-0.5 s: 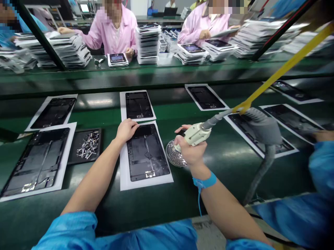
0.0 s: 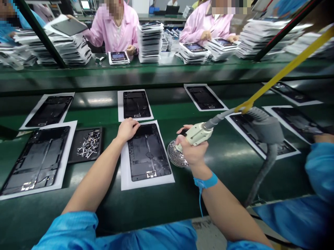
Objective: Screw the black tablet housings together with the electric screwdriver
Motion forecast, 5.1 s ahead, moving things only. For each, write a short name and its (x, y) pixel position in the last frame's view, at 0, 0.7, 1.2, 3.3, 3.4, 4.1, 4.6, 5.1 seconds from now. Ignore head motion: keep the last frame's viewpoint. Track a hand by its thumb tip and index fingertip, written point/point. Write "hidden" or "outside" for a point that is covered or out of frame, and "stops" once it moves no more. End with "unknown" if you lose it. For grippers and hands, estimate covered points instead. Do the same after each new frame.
pale green electric screwdriver: (197, 134) (172, 161) (168, 161) hidden hidden (204, 137) stops
black tablet housing on white sheet: (147, 152) (141, 153) (137, 155) (32, 115) stops
black tablet housing on white sheet: (136, 104) (136, 104) (136, 104) (123, 114) (133, 129) (158, 197) stops
left hand: (139, 124)/(138, 127) (140, 125)/(139, 127) (135, 125)/(133, 121) (124, 127)/(126, 127) (135, 145)/(135, 145) (156, 230)/(153, 223) (74, 153)/(78, 154) (82, 146)/(82, 146)
right hand: (178, 135)/(183, 128) (153, 166)/(154, 154) (148, 167)/(150, 159) unknown

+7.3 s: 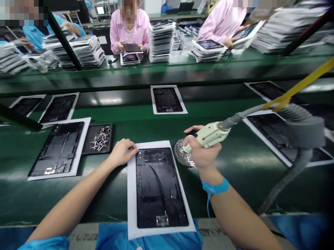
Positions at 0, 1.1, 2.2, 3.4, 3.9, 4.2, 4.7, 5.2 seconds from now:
pale green electric screwdriver: (211, 135) (204, 138) (145, 138) (203, 125) (202, 124) (210, 125) (175, 166) (171, 171)
black tablet housing on white sheet: (159, 186) (159, 186) (156, 188) (153, 155) stops
left hand: (137, 150)/(135, 152) (136, 149)/(136, 153) (137, 149)/(137, 152) (153, 127)/(151, 129) (152, 127)/(151, 129) (152, 128)/(151, 129) (154, 128)/(152, 129) (151, 126)/(149, 120)
right hand: (187, 135)/(192, 130) (182, 138)/(188, 132) (129, 144)/(134, 135) (184, 126)/(189, 120) (182, 126)/(188, 120) (186, 126)/(192, 121) (156, 172)/(155, 161) (152, 177)/(153, 163)

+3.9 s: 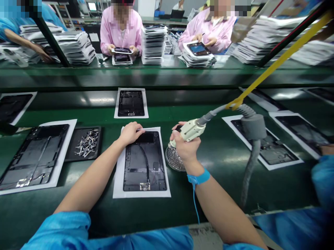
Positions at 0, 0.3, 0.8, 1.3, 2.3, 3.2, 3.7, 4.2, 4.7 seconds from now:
pale green electric screwdriver: (191, 130) (198, 131) (165, 174) (161, 180) (188, 145) (196, 141) (201, 140) (200, 141) (199, 142)
black tablet housing on white sheet: (144, 160) (144, 160) (144, 161) (144, 160) (143, 111) (140, 106) stops
black tablet housing on white sheet: (131, 103) (131, 103) (131, 103) (131, 103) (131, 103) (108, 100) (142, 169) (149, 202) (150, 206)
left hand: (144, 131)/(142, 132) (144, 131)/(142, 132) (145, 131)/(143, 132) (142, 130)/(140, 123) (123, 105)/(123, 106) (108, 118)/(111, 119) (148, 203)/(153, 204) (162, 239)/(162, 230) (73, 148)/(77, 150)
right hand: (172, 131)/(178, 125) (176, 132)/(182, 127) (146, 181)/(144, 169) (141, 186)/(142, 171) (171, 146)/(173, 140) unknown

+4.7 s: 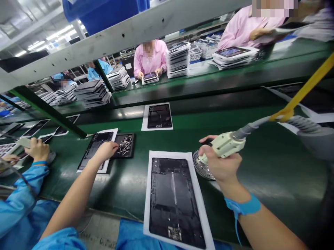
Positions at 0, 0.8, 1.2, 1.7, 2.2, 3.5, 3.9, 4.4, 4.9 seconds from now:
black tablet housing on white sheet: (174, 200) (174, 200) (175, 197) (175, 197) (173, 193) (172, 190) (172, 190) stops
left hand: (116, 147)/(118, 149) (127, 145)/(130, 144) (150, 158)/(152, 159) (137, 155)/(138, 157) (146, 156)/(148, 157) (147, 157)/(149, 158) (149, 163)/(152, 159) (151, 165)/(153, 159) (154, 156)/(157, 156)

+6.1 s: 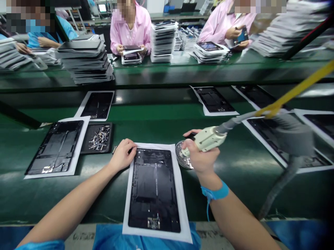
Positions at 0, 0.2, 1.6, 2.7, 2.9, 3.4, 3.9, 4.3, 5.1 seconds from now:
pale green electric screwdriver: (208, 140) (208, 139) (181, 129) (206, 129) (205, 130) (178, 162) (173, 166) (204, 154) (211, 146)
black tablet housing on white sheet: (154, 188) (152, 190) (152, 189) (154, 153) (153, 153) (151, 153) (150, 154) (152, 157) (125, 102)
left hand: (135, 148)/(138, 149) (134, 148)/(138, 149) (140, 147)/(144, 144) (148, 125)/(147, 127) (148, 125)/(147, 127) (149, 126)/(149, 127) (145, 133)/(141, 132) (135, 155)/(133, 156) (109, 101)/(109, 101)
right hand: (186, 139)/(191, 135) (181, 138)/(186, 133) (158, 131)/(164, 123) (185, 129)/(191, 124) (186, 129)/(192, 124) (158, 168)/(160, 154) (152, 169)/(154, 161) (178, 154)/(181, 146) (185, 144)/(188, 139)

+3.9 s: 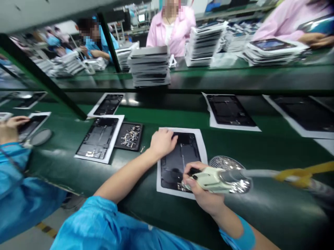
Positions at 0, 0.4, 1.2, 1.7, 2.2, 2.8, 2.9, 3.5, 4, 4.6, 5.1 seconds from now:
pale green electric screwdriver: (210, 180) (259, 175) (269, 167) (248, 164) (260, 162) (283, 157) (281, 156) (284, 158) (282, 158) (287, 161) (273, 161)
black tablet housing on white sheet: (180, 160) (182, 163) (158, 104) (147, 104) stops
black tablet housing on white sheet: (230, 110) (230, 110) (230, 110) (228, 102) (230, 103) (195, 199) (192, 198) (195, 203) (191, 197) (189, 195) (189, 194)
left hand: (173, 137)/(169, 136) (160, 158)/(157, 158) (141, 101)/(140, 101) (205, 124)/(203, 123) (201, 121)/(200, 123) (176, 233)/(175, 231) (176, 241)/(175, 236) (138, 145)/(140, 149) (161, 151)/(161, 152) (164, 160)/(163, 157) (161, 149)/(164, 150)
right hand: (183, 176)/(185, 168) (220, 168)/(223, 159) (230, 158)/(233, 153) (221, 158)/(224, 153) (234, 156)/(238, 150) (247, 150)/(253, 146) (246, 150)/(252, 146) (243, 150)/(251, 146) (243, 150)/(251, 146) (244, 152)/(251, 149) (234, 152)/(244, 147)

